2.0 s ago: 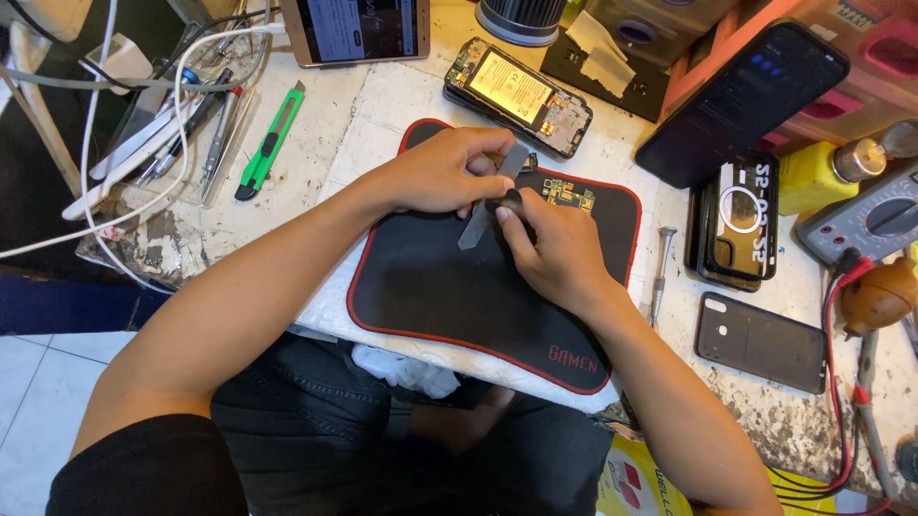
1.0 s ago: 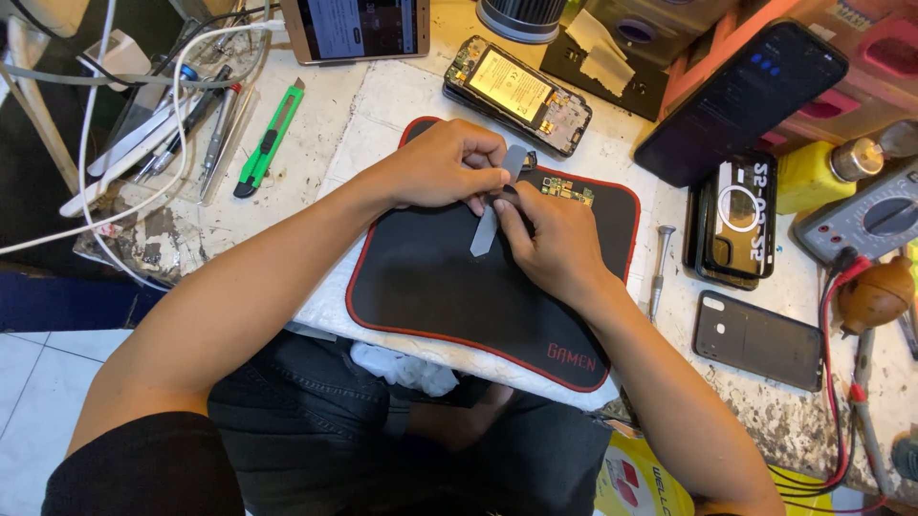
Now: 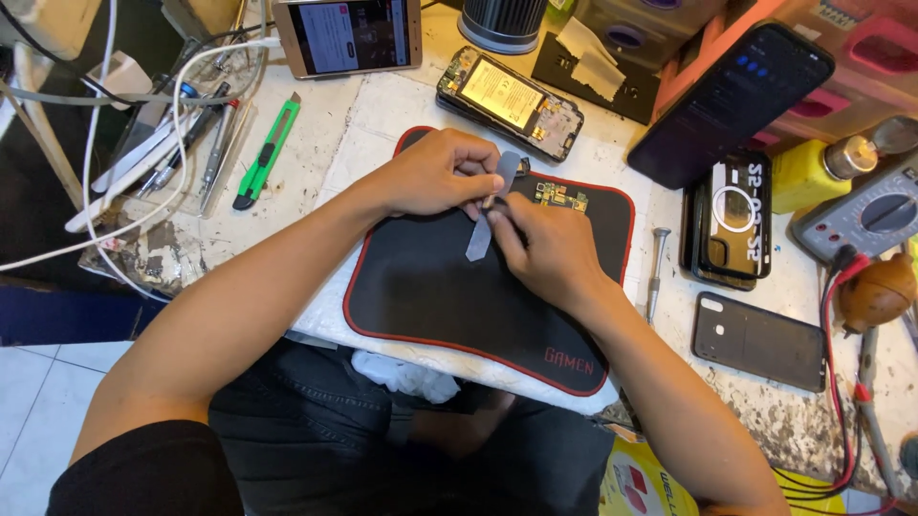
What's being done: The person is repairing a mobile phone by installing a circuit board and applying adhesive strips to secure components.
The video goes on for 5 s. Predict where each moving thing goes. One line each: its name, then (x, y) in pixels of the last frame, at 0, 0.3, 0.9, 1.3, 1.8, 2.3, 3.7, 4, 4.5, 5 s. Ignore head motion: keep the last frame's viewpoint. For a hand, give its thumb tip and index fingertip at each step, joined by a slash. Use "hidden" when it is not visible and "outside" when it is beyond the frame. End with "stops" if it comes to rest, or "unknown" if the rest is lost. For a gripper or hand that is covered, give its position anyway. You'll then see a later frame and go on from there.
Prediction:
small dark sandpaper piece: (499, 205) (496, 204) (492, 205) (495, 206) (489, 217) (490, 212) (491, 222) (492, 224) (498, 218) (494, 226)
right hand: (494, 218)/(507, 230) (493, 217)/(505, 231) (488, 215)/(498, 228) (488, 218)/(500, 231) (489, 231)/(503, 239) (489, 228)/(505, 237) (494, 234)/(510, 244) (495, 238)/(509, 249) (497, 235)/(512, 247) (496, 243)/(508, 252)

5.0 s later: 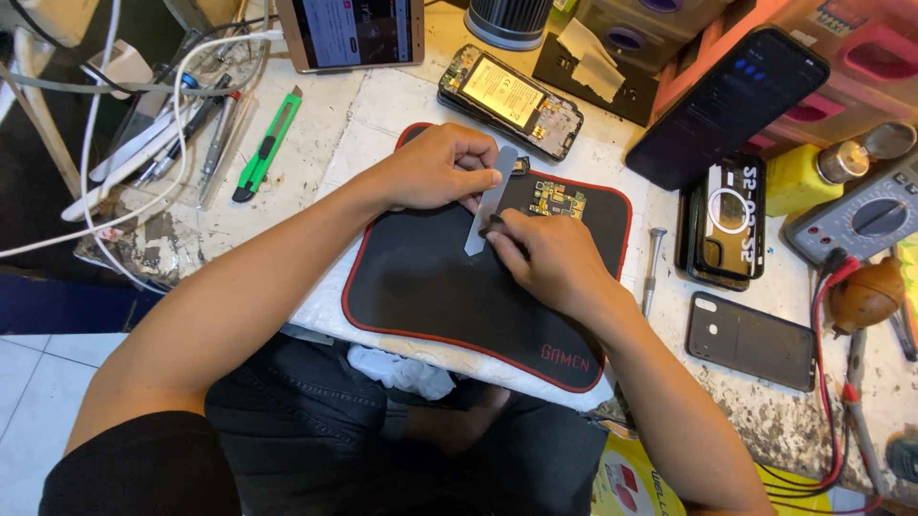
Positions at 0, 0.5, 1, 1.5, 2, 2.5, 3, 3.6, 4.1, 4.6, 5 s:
small dark sandpaper piece: (495, 224) (485, 228) (484, 227) (524, 185) (518, 184) (516, 186) (508, 200) (504, 209) (502, 210) (498, 210) (496, 219)
right hand: (496, 240)/(508, 249) (491, 239)/(503, 250) (486, 238)/(501, 245) (520, 201)/(522, 204) (512, 199)/(519, 209) (513, 197)/(512, 206) (506, 207)/(510, 216) (506, 213)/(506, 219) (501, 220)/(512, 225) (499, 216)/(510, 224) (499, 230)/(510, 237)

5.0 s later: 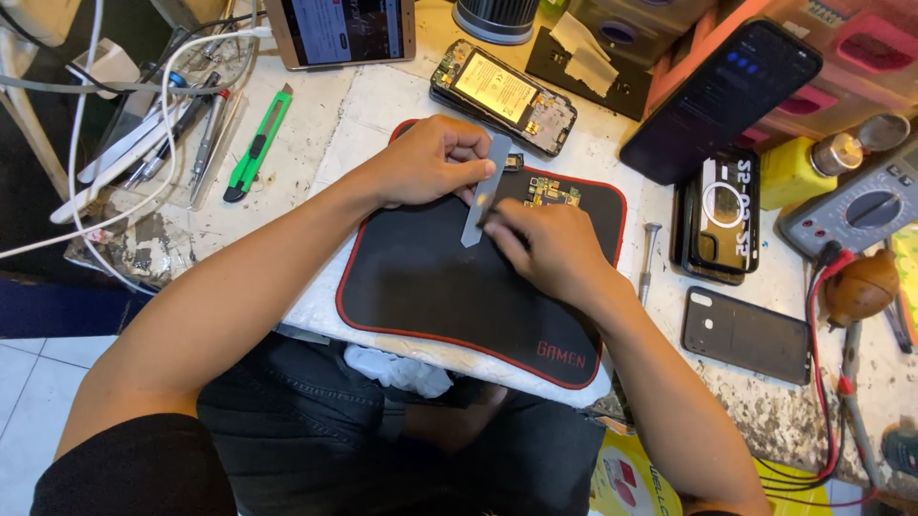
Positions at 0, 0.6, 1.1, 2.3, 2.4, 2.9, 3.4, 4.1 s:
small dark sandpaper piece: (492, 218) (487, 227) (488, 227) (506, 186) (503, 183) (498, 184) (495, 195) (501, 169)
right hand: (495, 228)/(506, 236) (492, 236)/(499, 240) (492, 233)/(504, 240) (501, 200)/(507, 207) (502, 199)/(507, 205) (498, 200)/(504, 207) (495, 199)/(500, 207) (496, 186)/(500, 190)

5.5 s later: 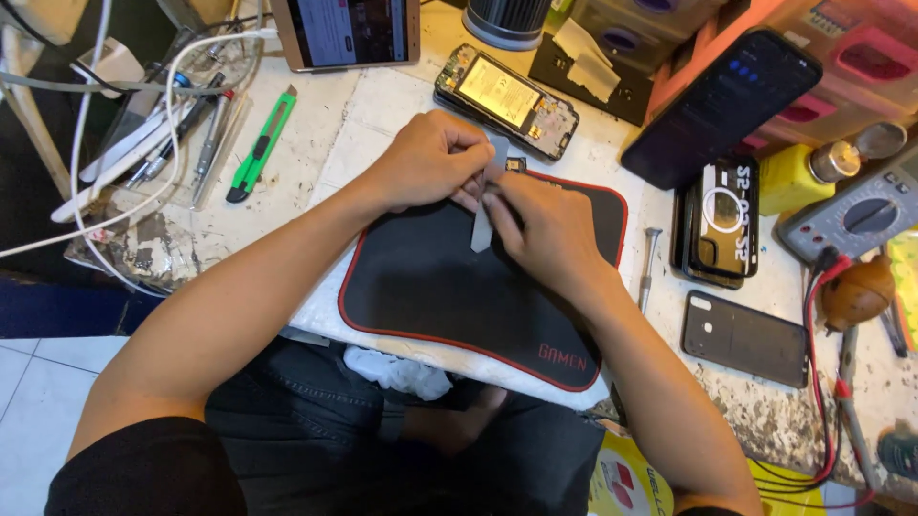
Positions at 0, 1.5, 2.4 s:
long gray pointed strip: (489, 195) (529, 163) (482, 189)
small dark sandpaper piece: (492, 188) (607, 158) (517, 203)
left hand: (492, 157)/(493, 185) (504, 175)/(522, 169) (499, 155)/(490, 159)
right hand: (488, 202)/(495, 208) (597, 160)/(586, 164) (503, 215)/(509, 229)

